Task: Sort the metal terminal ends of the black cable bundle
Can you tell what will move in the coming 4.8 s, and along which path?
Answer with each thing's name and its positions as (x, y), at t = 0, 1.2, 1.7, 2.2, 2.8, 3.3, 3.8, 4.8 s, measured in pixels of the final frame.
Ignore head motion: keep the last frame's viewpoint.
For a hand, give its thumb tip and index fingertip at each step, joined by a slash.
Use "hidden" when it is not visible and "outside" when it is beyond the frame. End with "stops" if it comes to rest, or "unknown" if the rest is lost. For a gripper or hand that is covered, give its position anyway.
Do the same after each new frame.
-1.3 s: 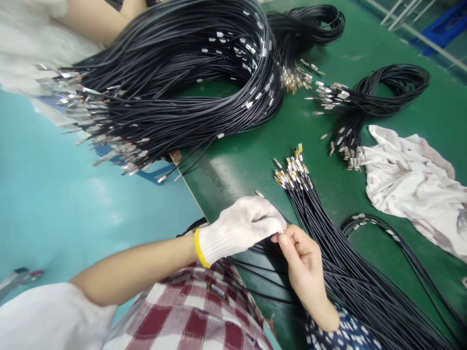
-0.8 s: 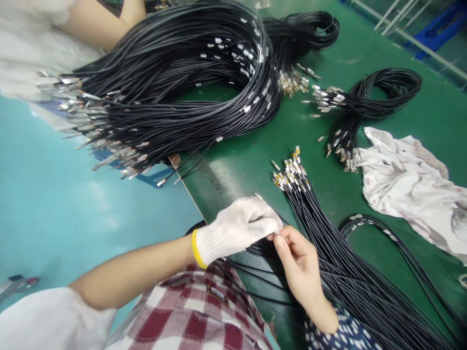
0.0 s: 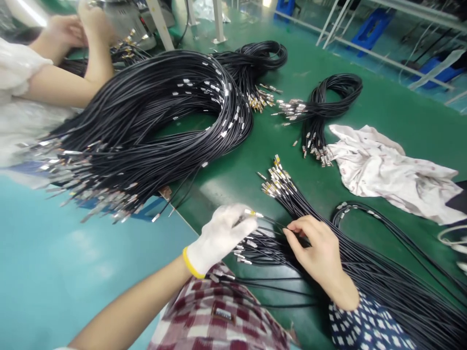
black cable with metal terminal: (273, 222) (255, 217) (255, 224) (254, 215) (257, 217) (257, 216) (254, 219) (255, 221)
left hand: (251, 218)/(253, 223) (238, 205)/(247, 208) (240, 211)/(246, 221) (244, 206)/(247, 214) (241, 206)/(246, 216) (242, 208)/(245, 217) stops
right hand: (288, 227)/(290, 232) (263, 219)/(259, 223) (261, 225)/(253, 224) (257, 215)/(254, 221) (254, 218)/(252, 219) (257, 217)/(255, 225) (255, 218)/(255, 228) (255, 221)/(258, 235)

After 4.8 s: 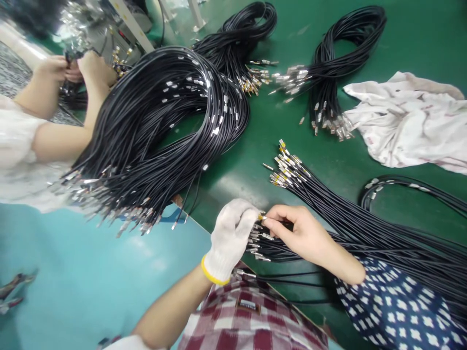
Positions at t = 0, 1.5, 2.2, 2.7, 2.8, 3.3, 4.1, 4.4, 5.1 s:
left hand: (250, 209)/(256, 219) (255, 207)/(258, 220) (259, 204)/(260, 215) (264, 206)/(262, 219) (265, 206)/(262, 220) (266, 204)/(259, 221) (264, 206)/(250, 228) stops

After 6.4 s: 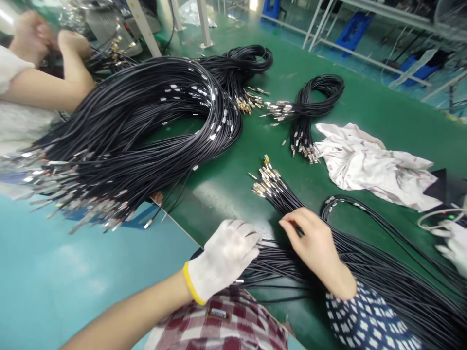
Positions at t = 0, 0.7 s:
left hand: (257, 246)/(260, 241) (243, 233)/(243, 235)
right hand: (277, 225)/(276, 228) (278, 204)/(277, 205)

